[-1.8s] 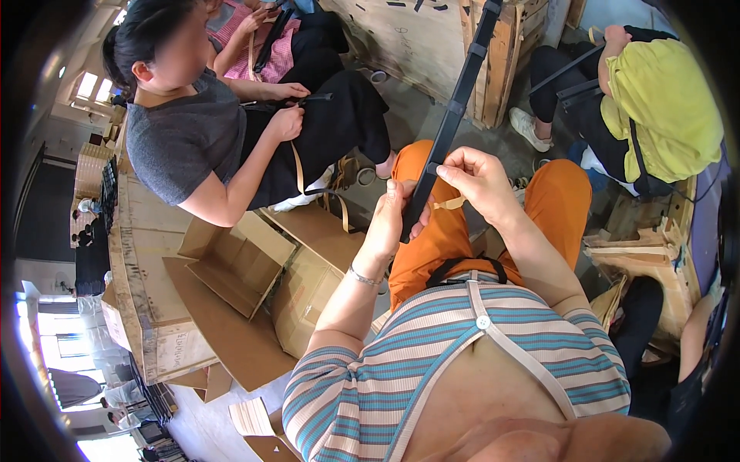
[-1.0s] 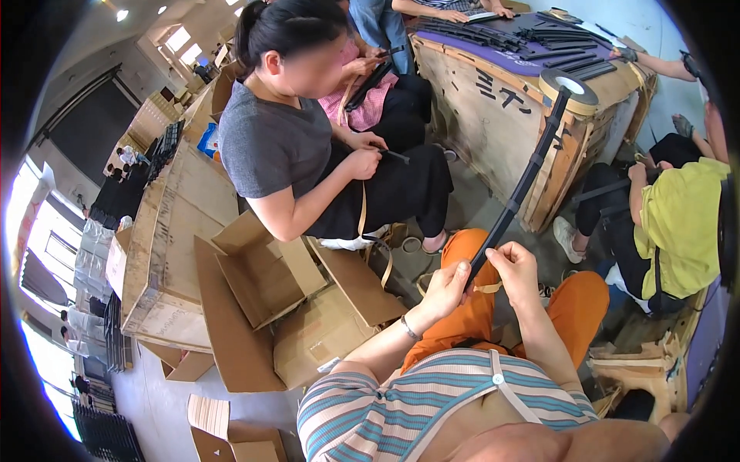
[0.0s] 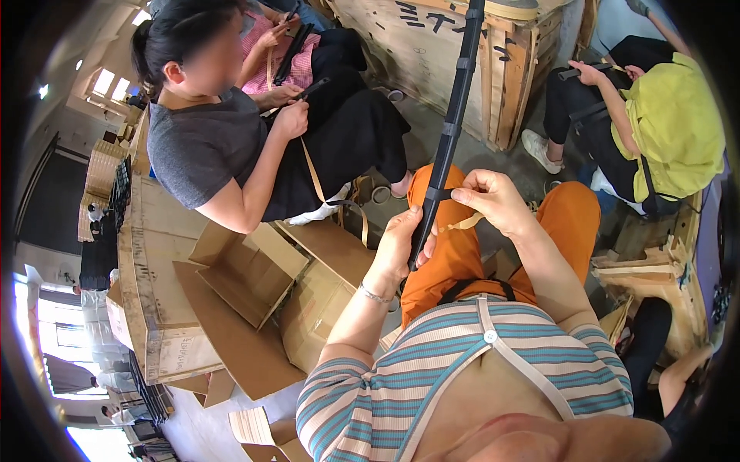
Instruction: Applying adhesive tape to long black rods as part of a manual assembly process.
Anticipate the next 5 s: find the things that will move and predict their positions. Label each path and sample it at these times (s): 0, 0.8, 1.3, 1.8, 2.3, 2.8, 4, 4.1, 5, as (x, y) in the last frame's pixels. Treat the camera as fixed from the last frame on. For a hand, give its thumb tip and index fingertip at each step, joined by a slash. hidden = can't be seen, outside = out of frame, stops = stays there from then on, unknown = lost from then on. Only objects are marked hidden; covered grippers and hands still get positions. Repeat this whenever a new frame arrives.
long black rod with foam tape bands: (453, 121) (455, 129) (445, 103) (444, 131) (465, 120) (451, 137) (457, 110) (451, 110) (451, 123)
black foam tape strip with tan backing: (467, 222) (463, 223) (467, 228) (461, 235) (463, 224) (461, 230) (458, 234) (457, 231) (463, 228)
left hand: (412, 203)/(431, 229) (438, 219)/(442, 220) (421, 209)/(438, 222) (421, 217)/(442, 233) (442, 220)/(440, 222) (449, 225)/(449, 217) (440, 215)/(433, 202) (438, 212)/(435, 202) (437, 201)/(445, 202)
right hand: (453, 193)/(464, 198) (450, 200)/(468, 201) (447, 204)/(472, 206) (442, 215)/(432, 198) (447, 209)/(452, 203) (447, 217)/(444, 212) (446, 205)/(451, 204) (447, 204)/(453, 201) (455, 198)/(459, 197)

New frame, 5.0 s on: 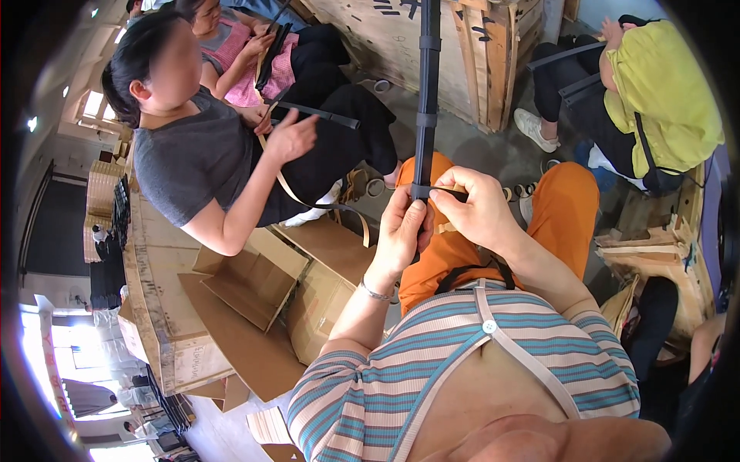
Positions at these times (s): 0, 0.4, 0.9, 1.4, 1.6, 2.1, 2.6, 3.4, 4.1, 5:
long black rod with foam tape bands: (427, 115) (429, 110) (359, 85) (385, 102) (396, 111) (401, 115) (376, 62) (384, 1) outside outside
black foam tape strip with tan backing: (449, 224) (451, 217) (474, 211) (536, 223) (498, 214) (528, 230) (497, 227) (504, 198) (508, 178) (507, 157)
left hand: (419, 198)/(428, 198) (424, 192)/(432, 201) (387, 176)/(412, 190) (415, 186)/(424, 205) (426, 190)/(428, 207) (397, 184)/(433, 206) (378, 97)/(423, 108) (401, 29)/(406, 34) outside (489, 91)/(483, 86)
right hand: (437, 194)/(442, 192) (438, 191)/(445, 190) (486, 170)/(492, 172) (616, 198)/(607, 193) (515, 208)/(510, 202) (591, 220)/(590, 204) (506, 181)/(505, 170) (471, 140)/(473, 132) (465, 140)/(467, 138) (485, 109)/(483, 109)

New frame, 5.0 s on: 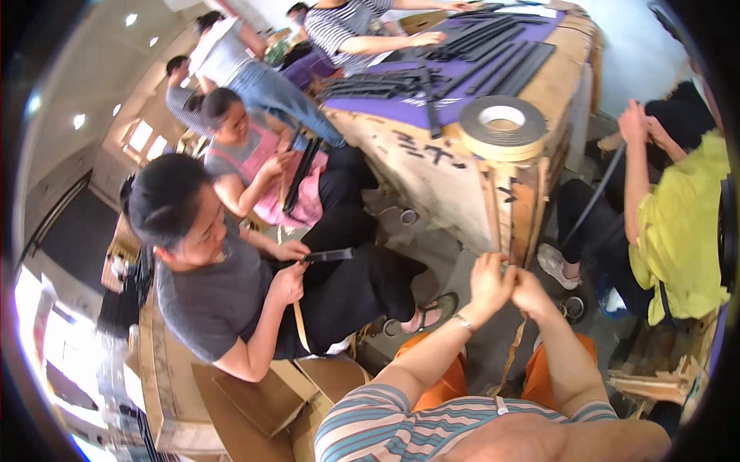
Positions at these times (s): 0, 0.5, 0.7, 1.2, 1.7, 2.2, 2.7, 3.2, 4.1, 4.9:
long black rod: hidden hidden hidden hidden hidden hidden hidden (472, 75) (439, 125) (433, 180)
black foam tape strip with tan backing: (517, 335) (515, 302) (519, 306) (520, 299) (523, 303) (516, 306) (517, 307) (515, 322) (515, 329) (514, 321)
left hand: (509, 265)/(504, 258) (510, 251)/(508, 249) (511, 253)/(508, 252) (511, 254)/(506, 253) (501, 253)/(498, 254) (499, 252)/(496, 255) (483, 241)/(480, 241) (448, 91)/(444, 92) (396, 184)/(392, 195) (433, 185)/(443, 199)
right hand: (504, 281)/(501, 279) (510, 260)/(508, 254) (515, 262)/(511, 255) (516, 259)/(513, 259) (512, 260)/(520, 268) (507, 263)/(508, 259) (503, 265)/(513, 270) (490, 276)/(499, 282) (489, 278)/(500, 281) (493, 283)/(497, 280)

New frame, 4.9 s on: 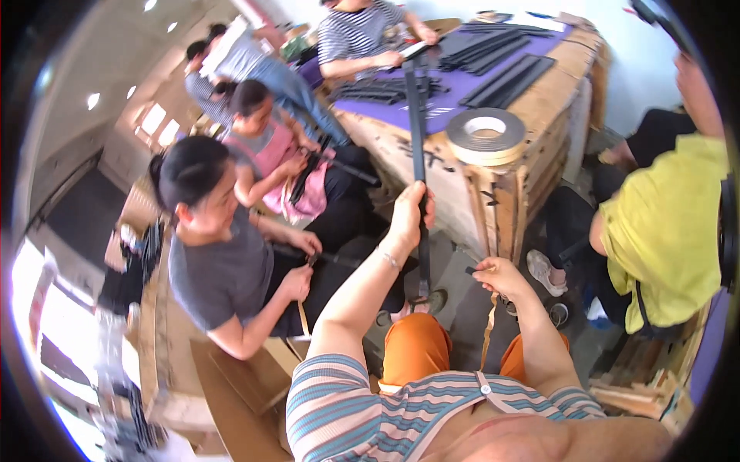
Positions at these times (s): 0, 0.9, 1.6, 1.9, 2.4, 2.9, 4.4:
long black rod: (420, 179) (440, 342) (413, 351) (429, 338) (424, 343) (414, 345) (425, 346)
black foam tape strip with tan backing: (491, 314) (418, 405) (422, 412) (442, 393) (453, 353) (443, 340) (452, 353)
left hand: (419, 184)/(428, 196) (435, 386)/(433, 379) (422, 386)/(419, 390) (419, 361)/(431, 365) (413, 360)/(426, 365) (401, 368)/(413, 373) (410, 371)/(421, 375)
right hand: (474, 277)/(477, 275) (435, 378)/(436, 373) (425, 392)/(423, 379) (459, 377)/(462, 360) (459, 330)/(466, 335) (442, 315)/(457, 323) (447, 318)/(462, 328)

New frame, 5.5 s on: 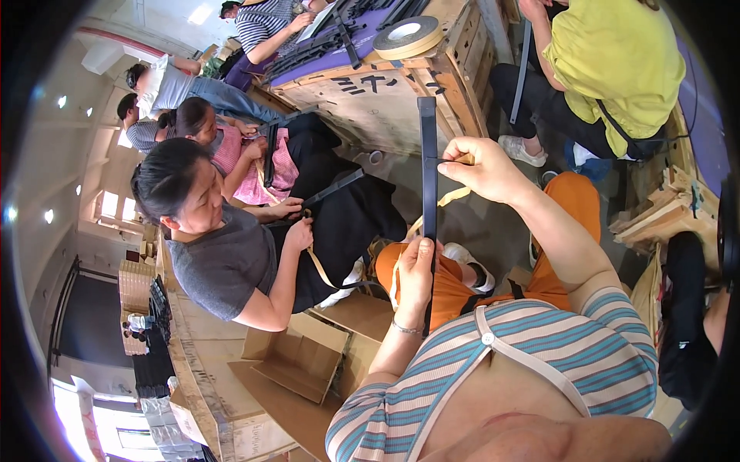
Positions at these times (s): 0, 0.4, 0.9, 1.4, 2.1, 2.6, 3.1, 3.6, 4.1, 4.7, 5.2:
long black rod: (430, 215) (419, 222) (421, 222) (417, 222) (418, 223) (418, 231) (448, 215) (422, 237) (421, 229) (417, 230) (412, 232)
black foam tape strip with tan backing: (456, 194) (454, 209) (450, 213) (453, 215) (448, 213) (438, 222) (459, 242) (449, 223) (454, 221) (439, 209) (444, 213)
left hand: (425, 237)/(439, 247) (432, 240)/(418, 241) (426, 241)/(412, 237) (424, 245)/(409, 237) (425, 247)/(408, 238) (428, 242)/(412, 240) (432, 260)/(421, 249) (423, 262)/(427, 255) (416, 250)/(429, 247) (412, 251)/(432, 256) (417, 241)/(420, 243)
right hand: (442, 168)/(449, 170) (436, 173)/(450, 176) (440, 183)/(450, 186) (440, 180)/(445, 186) (431, 178)/(438, 185) (435, 171)/(449, 179) (462, 190)/(478, 196) (449, 194)/(471, 199) (436, 184)/(461, 184) (440, 197)/(472, 194) (438, 195)/(445, 195)

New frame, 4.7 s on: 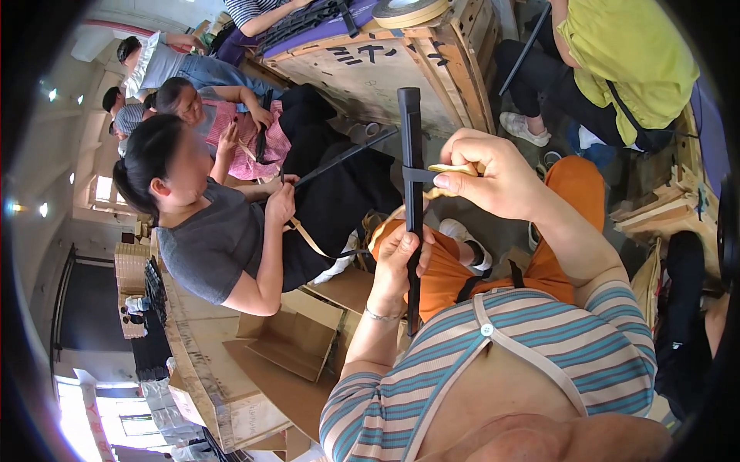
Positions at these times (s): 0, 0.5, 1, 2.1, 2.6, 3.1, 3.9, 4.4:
long black rod: (414, 210) (408, 211) (415, 209) (406, 204) (382, 202) (385, 175) (374, 194) (379, 178)
black foam tape strip with tan backing: (439, 191) (444, 193) (452, 200) (433, 195) (434, 191) (426, 194) (422, 182) (432, 202)
left hand: (408, 233)/(429, 238) (414, 221)/(417, 223) (411, 231)/(431, 237) (398, 226)/(428, 241) (381, 221)/(412, 230) (429, 204)/(424, 204) (426, 206)/(419, 207) (428, 201)/(425, 180)
right hand: (442, 177)/(476, 175) (438, 174)/(446, 174) (431, 172)/(441, 174) (422, 148)/(426, 154) (439, 153)/(435, 137) (436, 181)/(423, 161) (412, 192)/(423, 195) (431, 219)/(431, 237)

